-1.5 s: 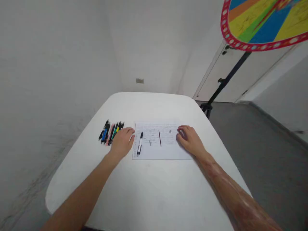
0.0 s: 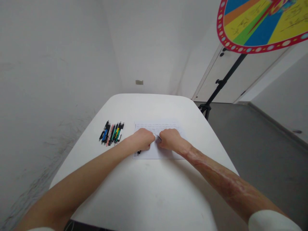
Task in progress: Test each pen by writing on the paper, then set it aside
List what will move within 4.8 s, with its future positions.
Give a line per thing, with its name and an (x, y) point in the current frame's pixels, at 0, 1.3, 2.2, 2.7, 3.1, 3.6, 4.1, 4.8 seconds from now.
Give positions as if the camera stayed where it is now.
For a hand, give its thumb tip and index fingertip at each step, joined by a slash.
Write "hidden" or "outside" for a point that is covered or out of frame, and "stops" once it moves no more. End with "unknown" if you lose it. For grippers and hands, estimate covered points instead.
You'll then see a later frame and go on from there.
white pen with black grip: (140, 145) (140, 145) (140, 145) (140, 145) (142, 135) (143, 135) (148, 141) (149, 141)
thin dark ink refill: (159, 137) (162, 136) (160, 139) (164, 135) (164, 133) (165, 134) (160, 140) hidden
left hand: (148, 143)/(148, 143) (151, 143)/(153, 142) (152, 144)/(151, 143) (141, 142)/(136, 142) (142, 137)/(141, 136) (142, 137)/(142, 136) (147, 142)/(147, 140) (148, 142)/(148, 141)
right hand: (161, 142)/(162, 140) (161, 135)/(160, 136) (154, 143)/(153, 143) (160, 139)/(160, 139) (169, 135)/(168, 136) (171, 135)/(169, 137) (160, 142)/(157, 139) (159, 143)/(159, 135)

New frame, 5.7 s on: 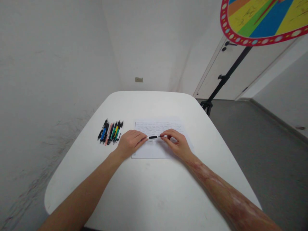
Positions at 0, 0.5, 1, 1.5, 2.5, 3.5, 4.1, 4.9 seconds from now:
white pen with black grip: (148, 138) (149, 139) (149, 139) (150, 140) (151, 140) (154, 136) (170, 120) (172, 122)
left hand: (147, 140)/(147, 138) (148, 141)/(148, 139) (149, 141)/(149, 139) (149, 141)/(149, 140) (150, 142)/(151, 141) (150, 141)/(149, 138) (143, 154)/(146, 135) (146, 154)/(148, 134)
right hand: (162, 137)/(160, 137) (160, 138)/(160, 138) (160, 138)/(160, 139) (159, 140)/(161, 141) (161, 139)/(164, 144) (161, 137)/(158, 135) (168, 124)/(169, 118) (182, 114)/(176, 127)

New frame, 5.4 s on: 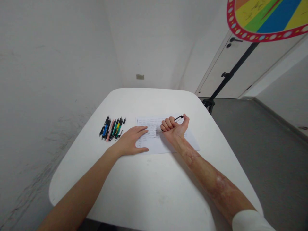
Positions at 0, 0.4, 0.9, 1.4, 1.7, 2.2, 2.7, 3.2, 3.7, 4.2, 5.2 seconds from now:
white pen with black grip: (174, 120) (174, 121) (166, 131) (160, 138) (160, 139) (161, 138) (161, 139) (162, 139) (162, 138) (163, 138) (175, 132)
right hand: (184, 111)/(177, 126) (183, 111)/(176, 125) (164, 122)/(156, 129) (152, 138)/(155, 141) (152, 139)/(155, 142) (153, 138)/(156, 141) (153, 138)/(157, 141) (154, 138)/(158, 141) (154, 137)/(158, 140) (155, 137)/(159, 141) (176, 137)/(168, 126)

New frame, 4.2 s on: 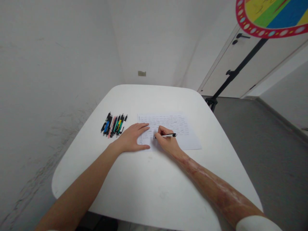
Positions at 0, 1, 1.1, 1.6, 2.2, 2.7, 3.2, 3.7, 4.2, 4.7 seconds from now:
white pen with black grip: (165, 135) (178, 130) (176, 129) (194, 125) (194, 128) stops
white pen with black grip: (124, 124) (124, 124) (124, 124) (124, 124) (124, 124) (124, 123) (140, 124) (155, 134) stops
left hand: (148, 148)/(151, 128) (147, 145)/(152, 128) (147, 145)/(151, 128) (147, 145)/(149, 129) (134, 124)/(132, 120) (126, 126)/(122, 128) (137, 126)/(135, 128) (153, 136)/(150, 135) (153, 136)/(151, 135) (152, 137)/(152, 137)
right hand: (157, 135)/(161, 138) (179, 135)/(170, 124) (178, 135)/(170, 124) (189, 128)/(187, 123) (190, 128)/(188, 123) (191, 127)/(190, 123) (187, 127)/(185, 125) (166, 132)/(166, 137) stops

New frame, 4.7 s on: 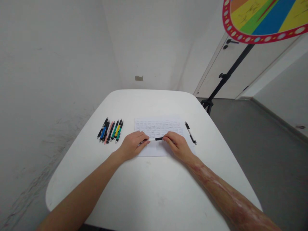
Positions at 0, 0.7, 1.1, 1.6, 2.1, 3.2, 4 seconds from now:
small pen tip cone: hidden hidden hidden hidden hidden (161, 140) (167, 132)
right hand: (164, 138)/(164, 142) (163, 138)/(162, 140) (161, 139)/(162, 139) (161, 140)/(161, 139) (159, 142)/(160, 141) (160, 143)/(160, 140) (173, 129)/(167, 133)

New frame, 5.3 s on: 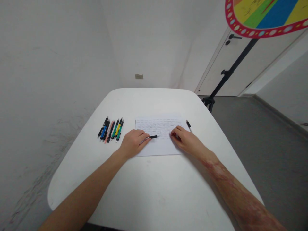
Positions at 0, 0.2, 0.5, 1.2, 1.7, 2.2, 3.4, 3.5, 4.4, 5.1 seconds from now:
white pen with black grip: (148, 137) (147, 137) (147, 137) (148, 137) (148, 137) (148, 138) (141, 141) stops
thin dark ink refill: hidden hidden hidden hidden hidden hidden (161, 134) (161, 134) (149, 133) (151, 136)
left hand: (150, 139)/(148, 139) (150, 139)/(148, 138) (150, 139)/(149, 138) (151, 139)/(149, 138) (150, 139)/(149, 138) (151, 140)/(150, 139) (145, 135)/(139, 140) (145, 134)/(138, 141) (146, 138)/(142, 142) (144, 133)/(141, 136)

